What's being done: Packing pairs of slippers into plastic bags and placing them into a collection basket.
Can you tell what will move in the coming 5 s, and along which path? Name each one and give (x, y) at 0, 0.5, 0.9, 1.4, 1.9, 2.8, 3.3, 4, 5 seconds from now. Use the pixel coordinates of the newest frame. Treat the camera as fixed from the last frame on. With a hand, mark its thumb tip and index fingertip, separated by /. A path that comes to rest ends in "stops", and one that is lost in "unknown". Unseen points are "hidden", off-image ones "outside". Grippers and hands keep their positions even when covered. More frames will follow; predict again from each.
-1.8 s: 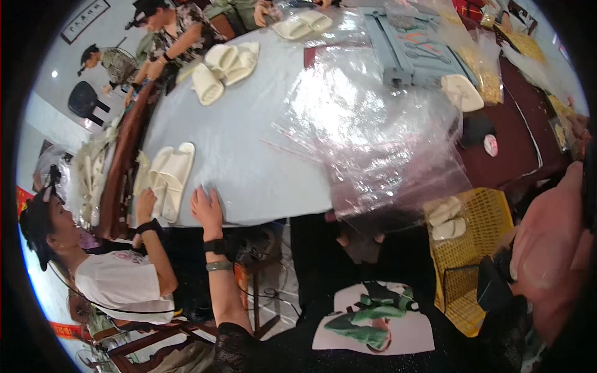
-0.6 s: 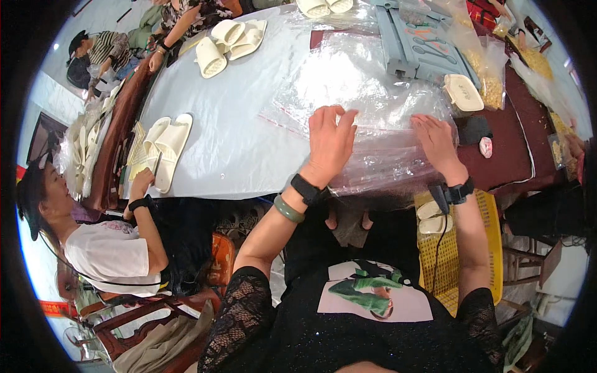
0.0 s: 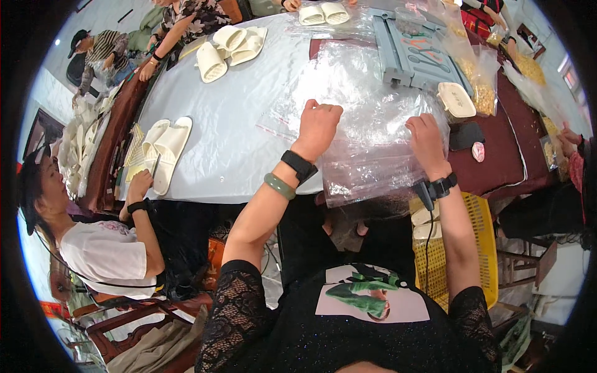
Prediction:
clear plastic bag: (368, 112) (363, 123) (364, 119) (373, 123) (369, 128) (369, 131) (255, 154) (314, 167) (310, 148)
left hand: (329, 117)/(338, 115) (379, 184)/(379, 155) (387, 212)/(395, 170) (379, 198)/(375, 163) (360, 201)/(359, 178) (315, 163)/(314, 144) (262, 188)/(258, 175) (321, 180)/(333, 164) (322, 165)/(332, 153)
right hand: (410, 125)/(411, 123) (403, 128)/(400, 116) (412, 125)/(405, 117) (420, 155)/(412, 146) (399, 197)/(394, 187) (391, 188)/(402, 159) (353, 190)/(351, 153) (366, 198)/(364, 170) (389, 165)/(389, 142)

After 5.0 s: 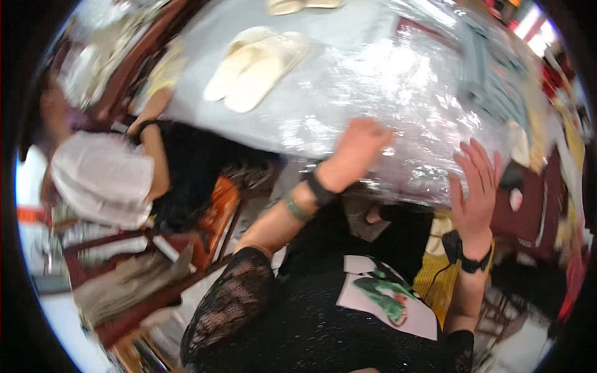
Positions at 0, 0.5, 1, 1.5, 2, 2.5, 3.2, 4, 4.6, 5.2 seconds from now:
pair of cream slippers: (254, 65) (254, 65) (254, 65) (254, 65) (254, 65) (259, 58) (399, 164) (371, 126) (371, 112) (380, 107)
clear plastic bag: (368, 121) (337, 121) (448, 82) (475, 95) (381, 85) (420, 104) (429, 98) (433, 108) (422, 104) (438, 110)
left hand: (376, 145)/(392, 137) (306, 138)/(324, 115) unknown
right hand: (448, 177)/(459, 156) (372, 136)/(371, 116) (403, 190)/(408, 156) (444, 132)/(449, 122) (416, 147)/(425, 121) (405, 143)/(420, 122) (419, 142)/(412, 128) (432, 132)/(436, 119) (431, 122)/(431, 118) (426, 143)/(426, 125)

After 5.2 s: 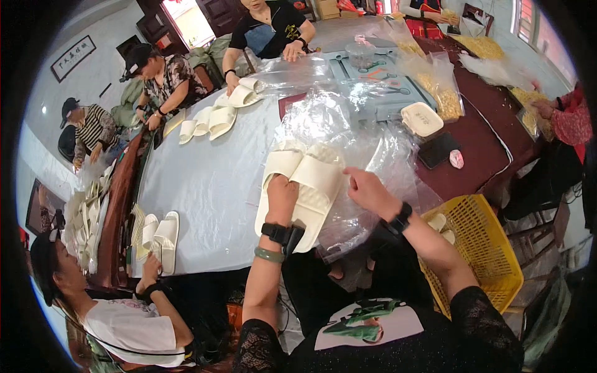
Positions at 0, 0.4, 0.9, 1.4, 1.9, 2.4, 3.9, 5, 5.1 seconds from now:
pair of cream slippers: (302, 189) (317, 187) (320, 194) (323, 192) (325, 190) (314, 192) (343, 196) (356, 197) (352, 196)
clear plastic bag: (350, 154) (355, 143) (339, 142) (326, 141) (317, 138) (328, 146) (346, 146) (352, 145) (347, 145)
left hand: (293, 182)/(294, 177) (320, 182)/(320, 173) (332, 190)/(332, 181) (333, 188)/(327, 181) (334, 187)/(329, 178) (333, 190)/(334, 179) (312, 150)/(309, 142) (315, 139)/(310, 151) (300, 145)/(304, 157)
right hand: (354, 188)/(346, 175) (352, 184)/(355, 172) (342, 158)/(341, 150) (342, 145)/(339, 142) (326, 136)/(325, 95) (326, 203)/(316, 174) (356, 184)/(346, 174) (367, 181)/(362, 171) (363, 178)/(358, 168)

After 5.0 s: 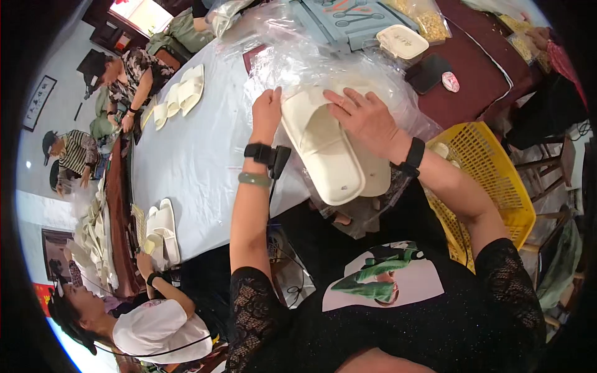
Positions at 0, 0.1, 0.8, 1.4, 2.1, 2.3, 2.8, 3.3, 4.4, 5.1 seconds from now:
pair of cream slippers: (336, 140) (330, 140) (325, 139) (316, 141) (307, 122) (318, 123) (324, 119) (320, 114) (291, 136) (296, 135)
clear plastic bag: (322, 84) (315, 85) (298, 95) (309, 102) (301, 111) (307, 108) (322, 108) (316, 111) (295, 145) (303, 144)
left hand: (278, 88)/(276, 101) (262, 98)/(271, 110) (276, 138)/(277, 149) (316, 149)/(288, 141) (298, 118)/(298, 112) (313, 121)/(312, 117) (283, 119)/(267, 111) (318, 178)/(322, 156) (275, 222)/(258, 208) (307, 209)/(308, 204)
right hand: (345, 119)/(336, 109) (339, 116)/(331, 106) (327, 119)/(315, 105) (344, 91)/(352, 85) (358, 135)/(352, 127) (332, 128)/(323, 115) (324, 179)/(316, 155) (317, 124)/(308, 108) (321, 153)/(330, 153) (387, 160)/(380, 156)

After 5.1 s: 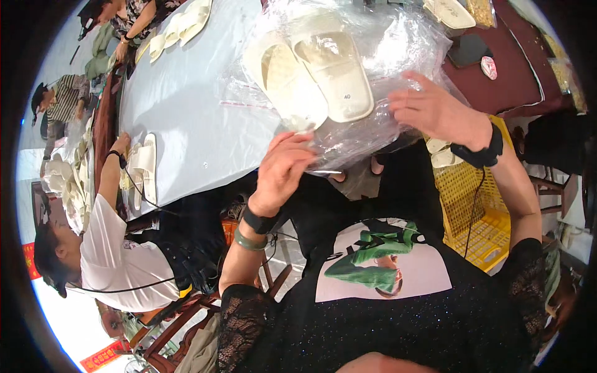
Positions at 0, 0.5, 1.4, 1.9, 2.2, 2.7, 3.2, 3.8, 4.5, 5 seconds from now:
pair of cream slippers: (310, 73) (310, 73) (287, 79) (297, 77) (385, 138) (537, 185) (474, 183) (456, 179) (462, 182) (462, 182)
clear plastic bag: (317, 84) (312, 101) (290, 83) (297, 83) (408, 146) (529, 183) (472, 185) (454, 180) (462, 182) (462, 182)
left hand: (307, 161)/(310, 155) (280, 149)/(286, 151) (271, 160)/(273, 147) (278, 135)/(276, 130) (230, 235)/(208, 192) (507, 210)/(514, 175) (360, 191)/(364, 184) (351, 212)/(349, 201) (297, 218)/(302, 218) (278, 206)/(280, 206)
right hand: (409, 125)/(402, 118) (389, 122)/(388, 116) (309, 159)/(297, 123) (313, 116)/(304, 104) (334, 200)/(348, 173) (544, 208)/(548, 190) (467, 197)/(469, 191) (445, 202)/(445, 196) (396, 186)/(392, 183) (408, 188)/(399, 187)

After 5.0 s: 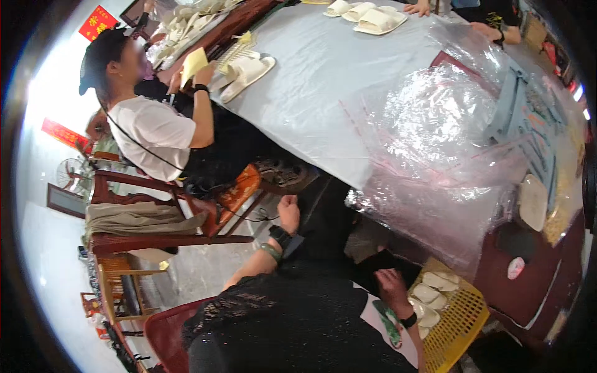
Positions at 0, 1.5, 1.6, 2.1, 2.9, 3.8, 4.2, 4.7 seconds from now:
left hand: (297, 196)/(298, 197) (142, 83)/(165, 87) (134, 60)/(160, 65) (209, 332)/(228, 319) (315, 307)/(339, 298) (333, 195)/(337, 172) (356, 186)/(362, 165) (406, 207)/(423, 181)

